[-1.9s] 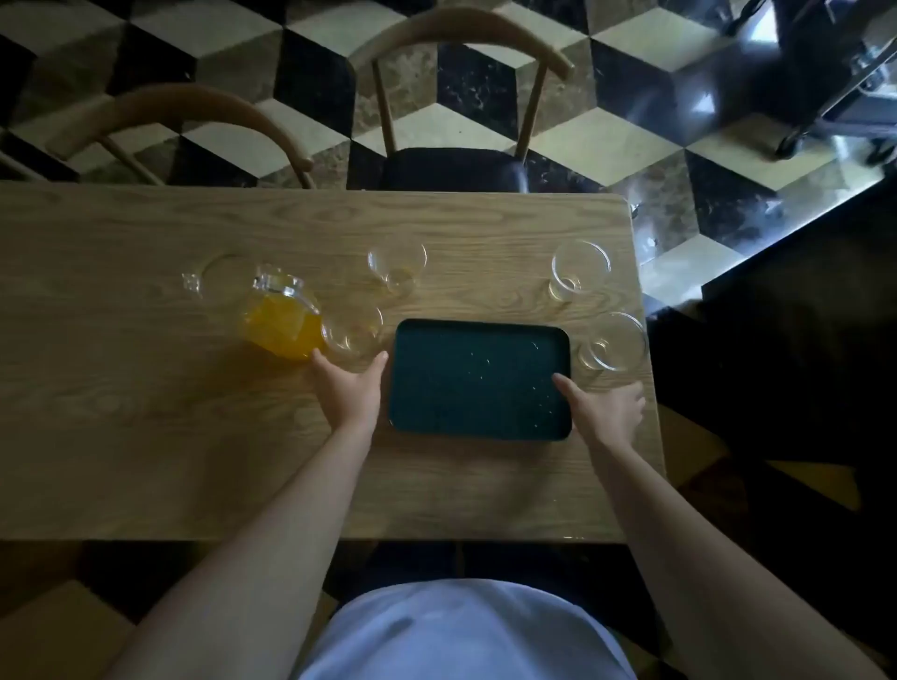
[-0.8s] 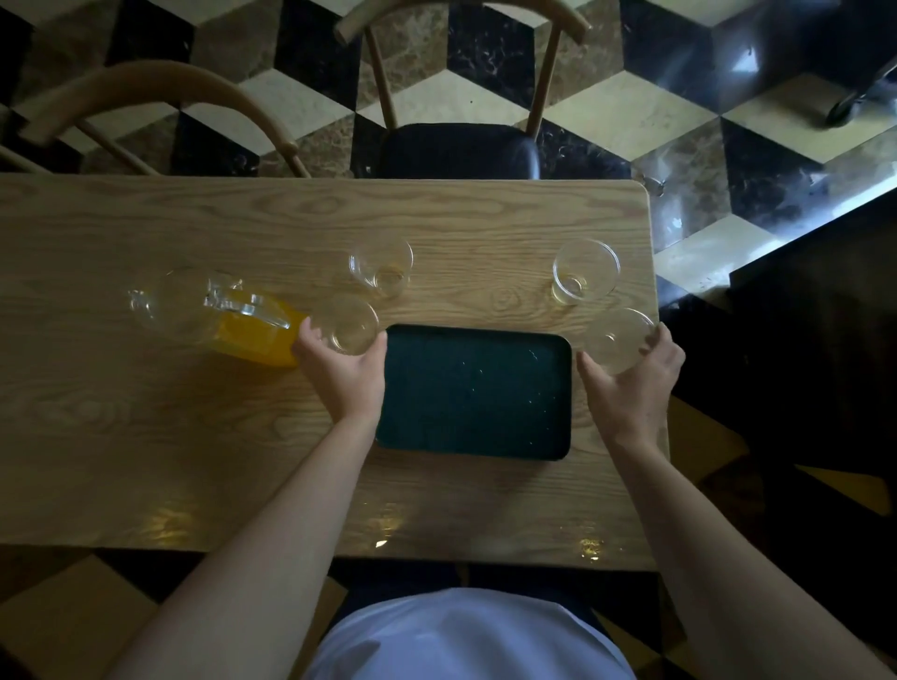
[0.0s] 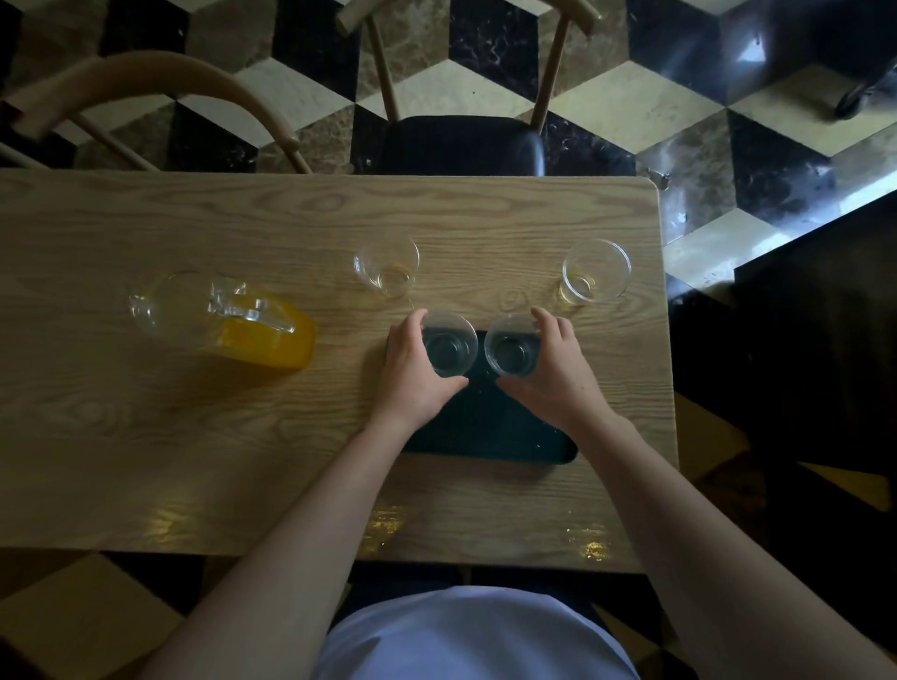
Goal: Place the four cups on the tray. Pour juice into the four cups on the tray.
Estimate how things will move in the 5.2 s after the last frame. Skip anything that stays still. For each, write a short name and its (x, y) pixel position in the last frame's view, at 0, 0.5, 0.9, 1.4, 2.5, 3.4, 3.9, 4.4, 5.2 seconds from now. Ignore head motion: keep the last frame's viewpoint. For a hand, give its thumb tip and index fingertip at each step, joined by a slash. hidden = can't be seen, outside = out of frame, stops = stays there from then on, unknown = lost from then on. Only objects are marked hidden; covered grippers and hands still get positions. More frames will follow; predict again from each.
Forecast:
clear plastic cup: (387, 265) (387, 265) (387, 265) (392, 259) (436, 454) (439, 422) stops
clear plastic cup: (593, 273) (593, 273) (593, 273) (592, 265) (530, 442) (516, 419) stops
ribbed glass pitcher: (230, 321) (230, 321) (230, 321) (230, 321) (230, 321) (230, 321) (230, 321) (230, 321) (201, 322)
left hand: (467, 382)/(421, 311) (419, 310)/(364, 289) (426, 272)/(346, 215) (421, 274)/(362, 230) (465, 484)/(410, 415) (464, 451)/(408, 380) (452, 436)/(404, 379) (281, 403)/(290, 398) (105, 344)/(161, 314)
right hand: (499, 381)/(536, 309) (533, 325)/(586, 291) (559, 281)/(637, 236) (563, 279)/(614, 243) (501, 476)/(551, 407) (489, 453)/(534, 380) (489, 454)/(539, 385) (384, 405)/(406, 383) (179, 299)/(183, 282)

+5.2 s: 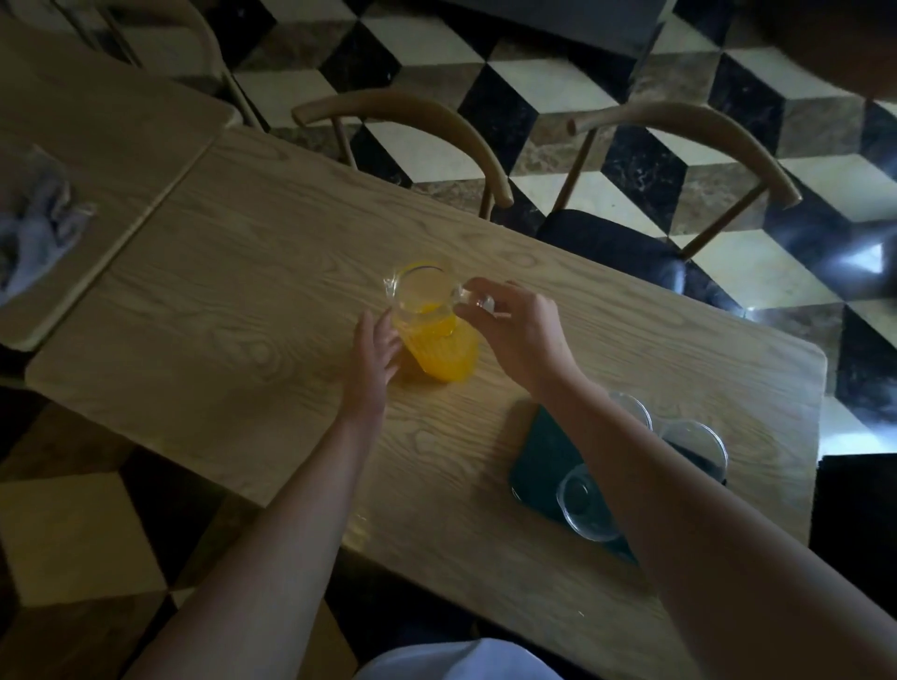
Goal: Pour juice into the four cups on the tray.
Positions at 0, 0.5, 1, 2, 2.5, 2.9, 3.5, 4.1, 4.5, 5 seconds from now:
ribbed glass pitcher: (436, 325) (431, 322) (461, 313) outside outside outside outside outside outside outside
left hand: (366, 314)/(402, 305) (366, 314)/(397, 316) (405, 304)/(418, 303) (774, 582)/(839, 568) (711, 629)/(769, 634) (691, 635)/(750, 643) (687, 635)/(748, 650) (690, 637)/(737, 642) (697, 636)/(739, 638) (709, 638)/(750, 643)
right hand: (460, 305)/(460, 291) (462, 301)/(463, 292) (507, 280)/(503, 262) outside outside (839, 643)/(827, 636) (804, 615)/(798, 621) (793, 606)/(813, 648) (795, 600)/(820, 647) (791, 593)/(834, 651)

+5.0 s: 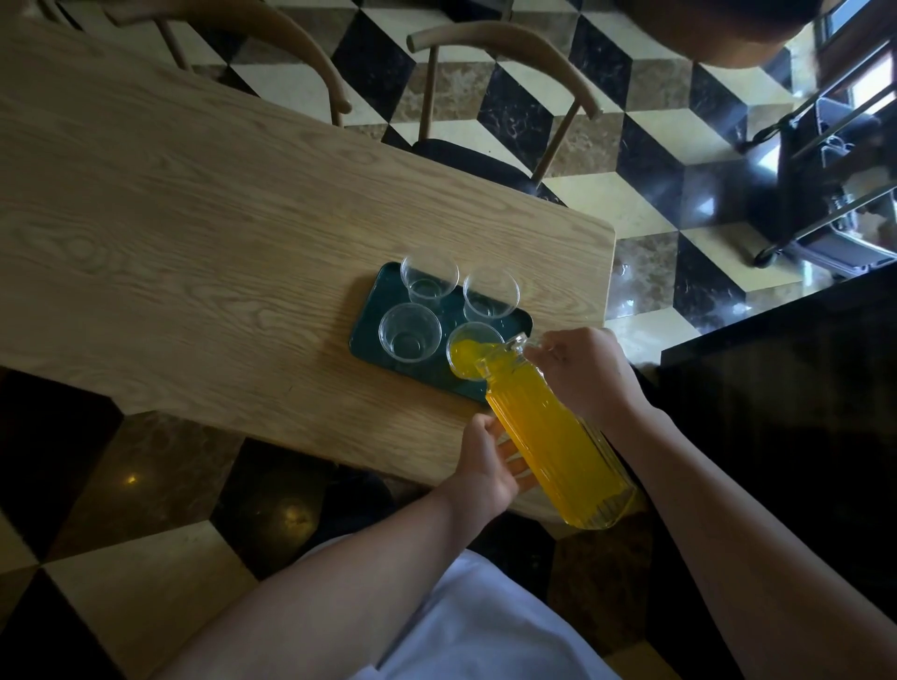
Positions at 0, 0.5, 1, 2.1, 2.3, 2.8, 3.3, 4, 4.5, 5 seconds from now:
ribbed glass pitcher: (558, 436) (563, 433) (539, 410) (565, 363) (567, 358) (571, 356) (575, 358) (574, 354) (574, 351) (578, 345)
left hand: (498, 419)/(528, 418) (504, 414)/(532, 414) (487, 390)/(522, 391) (517, 354)/(543, 356) (519, 354)/(543, 357) (524, 351)/(549, 350) (524, 352)/(552, 348) (524, 349)/(549, 347) stops
right hand: (525, 345)/(547, 372) (530, 336)/(545, 357) (548, 332)/(552, 335) (564, 289)/(566, 292) (558, 282)/(563, 293) (550, 277)/(558, 290) (547, 275)/(558, 288) (541, 269)/(549, 280) (539, 264)/(550, 280) (539, 253)/(549, 267)

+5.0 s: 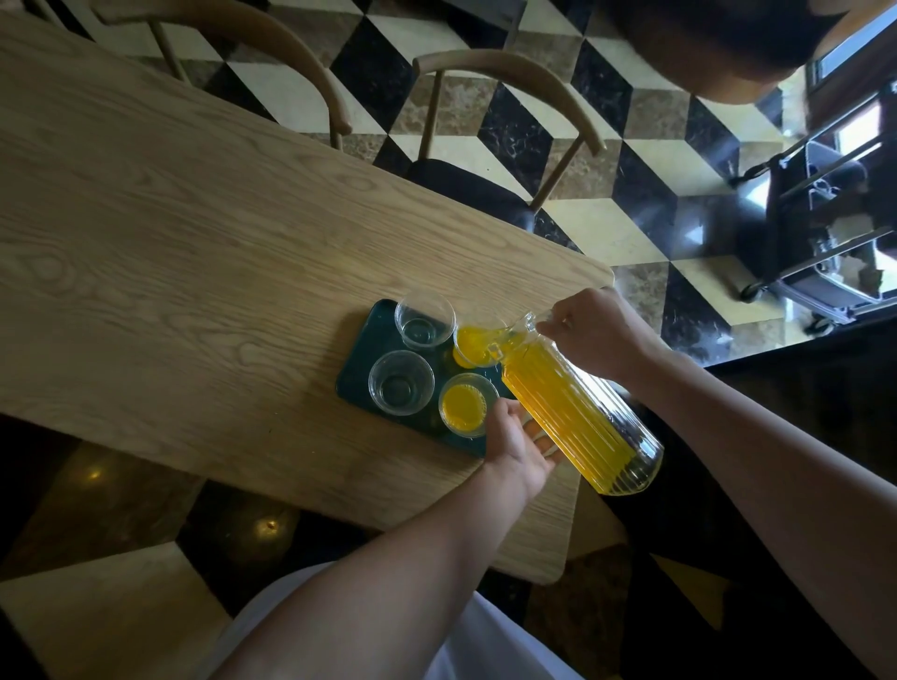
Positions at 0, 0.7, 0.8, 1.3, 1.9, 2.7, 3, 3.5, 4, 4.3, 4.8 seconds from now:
ribbed glass pitcher: (576, 411) (559, 403) (556, 407) (491, 457) (480, 474) (477, 468) (478, 468) (484, 472) (487, 469) (493, 465) (489, 459)
left hand: (522, 403)/(547, 399) (503, 387)/(533, 378) (497, 390)/(522, 376) (437, 445)/(468, 430) (428, 464)/(457, 453) (423, 462)/(453, 453) (425, 463)/(456, 453) (431, 464)/(461, 453) (431, 460)/(461, 448) (436, 458)/(460, 444) (436, 453)/(456, 440)
right hand: (541, 315)/(550, 328) (572, 313)/(577, 335) (573, 321)/(575, 333) (482, 372)/(485, 371) (449, 378)/(467, 412) (433, 370)/(453, 394) (436, 369)/(459, 396) (438, 368)/(459, 389) (438, 365)/(461, 385) (438, 358)/(462, 379) (440, 354)/(467, 386)

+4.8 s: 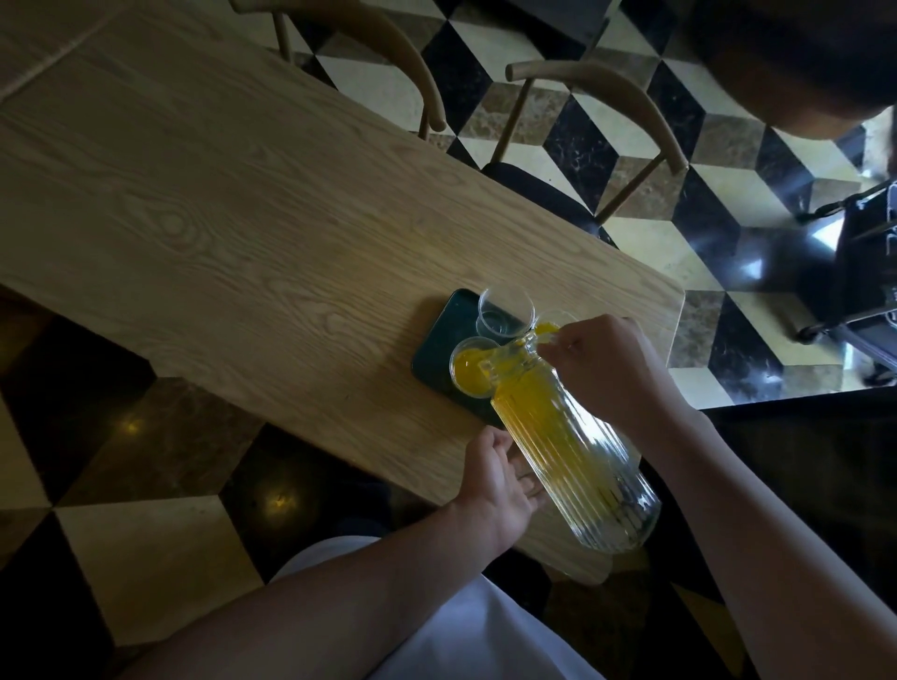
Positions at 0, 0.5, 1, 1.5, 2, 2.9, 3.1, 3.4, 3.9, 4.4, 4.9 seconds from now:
ribbed glass pitcher: (570, 447) (550, 420) (565, 395) (573, 393) (579, 393) (606, 387) (611, 377) (609, 365) (601, 373) (555, 347) (397, 248)
left hand: (515, 436)/(528, 428) (496, 392)/(526, 391) (512, 365)/(521, 377) (520, 367)/(535, 375) (521, 365)/(525, 379) (532, 364)/(560, 371) (533, 358)/(568, 358) (528, 349)/(568, 354) (522, 353)/(557, 362) (495, 300)/(529, 326) (367, 197)/(384, 232)
right hand: (540, 341)/(563, 373) (572, 332)/(575, 361) (568, 298)/(586, 328) (556, 291)/(575, 316) (551, 291)/(571, 313) (551, 285)/(565, 299) (547, 272)/(561, 288) (534, 261)/(551, 272) (535, 269)/(550, 284) (542, 235)/(556, 252) (469, 172)/(457, 188)

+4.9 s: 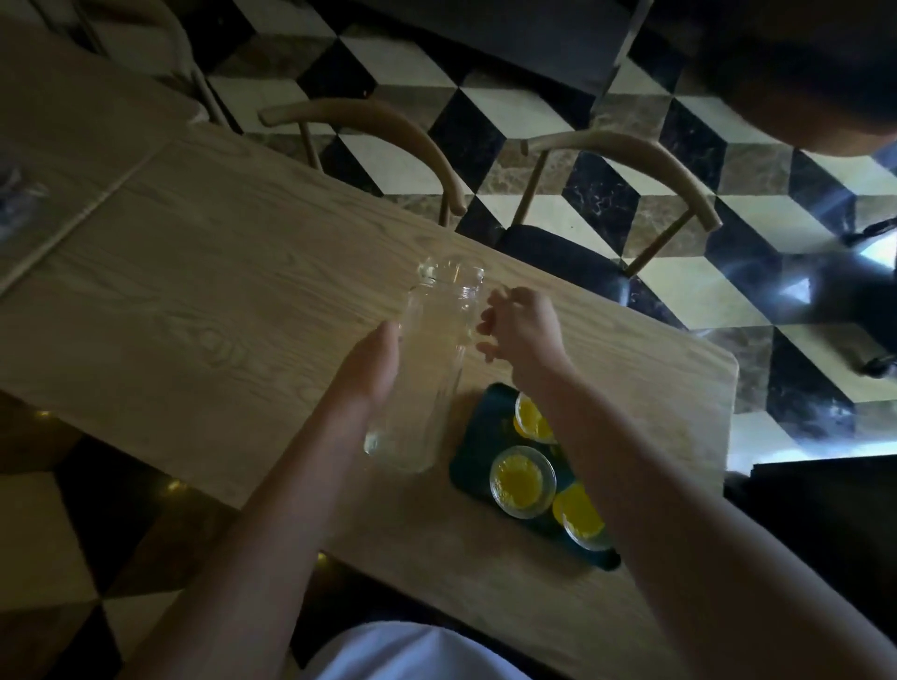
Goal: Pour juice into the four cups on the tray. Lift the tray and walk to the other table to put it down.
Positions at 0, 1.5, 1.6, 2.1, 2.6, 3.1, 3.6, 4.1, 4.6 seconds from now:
ribbed glass pitcher: (426, 367) (398, 302) stops
left hand: (393, 326)/(412, 353) (395, 368)/(367, 338) (435, 397)/(418, 353) (595, 561)/(586, 492) (549, 657)/(536, 573) (494, 517)/(473, 459) (458, 429)/(471, 378) (460, 434)/(476, 392) (461, 438)/(476, 390)
right hand: (496, 290)/(484, 307) (519, 392)/(538, 358) (548, 425)/(564, 392) (689, 605)/(681, 573) outside (640, 599)/(648, 570) (645, 549)/(653, 497) (637, 544)/(639, 493) (629, 547)/(639, 496)

